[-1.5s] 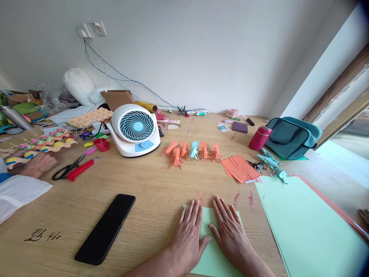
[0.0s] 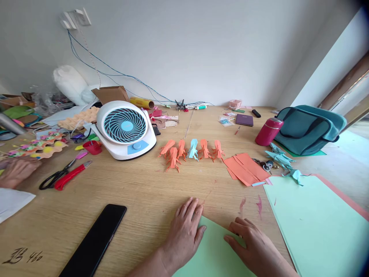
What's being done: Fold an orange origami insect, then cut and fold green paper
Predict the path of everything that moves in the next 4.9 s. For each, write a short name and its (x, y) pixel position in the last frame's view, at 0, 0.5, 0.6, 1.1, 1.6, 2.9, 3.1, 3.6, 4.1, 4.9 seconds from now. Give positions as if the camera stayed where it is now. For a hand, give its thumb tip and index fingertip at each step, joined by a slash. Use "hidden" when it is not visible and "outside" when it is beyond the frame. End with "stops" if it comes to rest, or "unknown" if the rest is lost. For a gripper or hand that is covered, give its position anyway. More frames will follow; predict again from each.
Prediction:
folded light green paper sheet: (214, 254) (216, 246) (216, 244) (217, 246) (215, 229) (216, 214) (216, 212) (213, 211) (210, 209) (214, 207)
left hand: (203, 226)/(204, 207) (193, 210)/(189, 191) (193, 207)/(188, 189) (198, 212)/(195, 213) (191, 204)/(190, 205) (197, 211)/(198, 207) (196, 208)/(196, 205) (191, 204)/(191, 202) (185, 200)/(183, 204) (185, 200)/(183, 200)
right hand: (226, 234)/(235, 245) (228, 226)/(237, 237) (228, 223)/(237, 235) (231, 220)/(231, 229) (236, 212)/(229, 207) (236, 213)/(230, 211) (236, 212)/(231, 215) (233, 214)/(233, 223) (235, 214)/(228, 214) (238, 208)/(239, 196)

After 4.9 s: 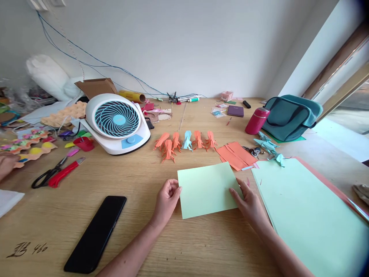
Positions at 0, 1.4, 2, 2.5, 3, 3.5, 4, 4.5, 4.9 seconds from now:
orange origami insect: (210, 140) (210, 140) (210, 140) (211, 135) (217, 131) (210, 145) (198, 163) (194, 178) (192, 179)
right hand: (229, 189)/(230, 179) (217, 180)/(213, 176) (209, 142)/(213, 139) (209, 141)/(214, 139) (216, 137)/(220, 135) (211, 155)/(211, 145) (209, 167)/(202, 160) (205, 173)/(199, 173) (206, 176)/(198, 176)

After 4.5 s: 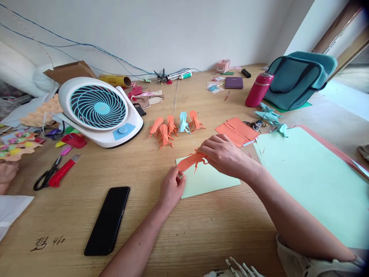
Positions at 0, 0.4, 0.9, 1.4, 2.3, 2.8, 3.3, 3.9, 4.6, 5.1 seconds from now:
orange origami insect: (192, 161) (190, 162) (187, 167) (187, 168) (188, 168) stops
right hand: (204, 154)/(198, 155) (205, 157)/(197, 159) (201, 165)/(192, 163) (201, 166)/(191, 164) (202, 164)/(192, 164) (202, 162)/(193, 163) stops

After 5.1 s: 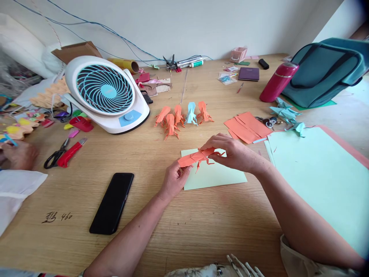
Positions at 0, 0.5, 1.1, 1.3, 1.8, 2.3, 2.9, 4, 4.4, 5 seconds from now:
orange origami insect: (195, 158) (198, 155) (216, 116) (221, 106) (218, 109) stops
right hand: (211, 154)/(201, 153) (212, 153)/(203, 151) (224, 122)/(221, 118) (226, 112)/(226, 108) (218, 111)/(225, 107) (225, 107)/(230, 106) (221, 165)/(215, 158) (219, 168)/(214, 163) stops

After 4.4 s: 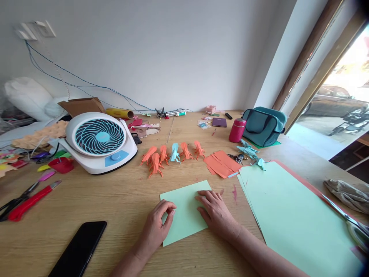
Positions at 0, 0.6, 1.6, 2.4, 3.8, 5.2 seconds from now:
folded light green paper sheet: (187, 211) (188, 209) (189, 209) (192, 206) (198, 230) (193, 210)
left hand: (173, 210)/(175, 212) (175, 213)/(179, 211) (192, 242)/(190, 212) (187, 227)/(197, 218) (180, 212)/(180, 213) (180, 211)/(175, 220)
right hand: (200, 207)/(195, 202) (201, 206)/(196, 199) (207, 232)/(200, 211) (207, 222)/(197, 220) (214, 226)/(206, 220) (214, 217)/(215, 233)

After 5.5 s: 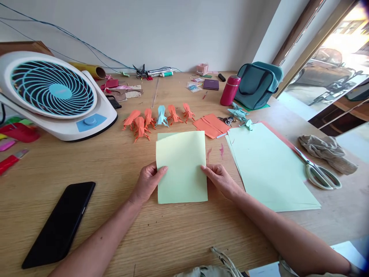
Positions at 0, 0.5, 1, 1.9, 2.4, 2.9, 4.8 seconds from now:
folded light green paper sheet: (182, 168) (184, 176) (180, 210) (172, 220) (181, 208) (183, 210) (200, 165)
large white-handled scissors: (311, 166) (311, 166) (311, 166) (311, 166) (310, 167) hidden (230, 147)
left hand: (168, 168)/(166, 173) (159, 159)/(156, 154) (202, 173)/(198, 177) (182, 172)/(178, 173) (184, 170)/(173, 172) (184, 170)/(171, 174) (191, 168)/(178, 146)
right hand: (201, 166)/(204, 181) (202, 166)/(211, 180) (192, 186)/(209, 191) (228, 243)/(238, 261) (317, 174)/(321, 178) unknown

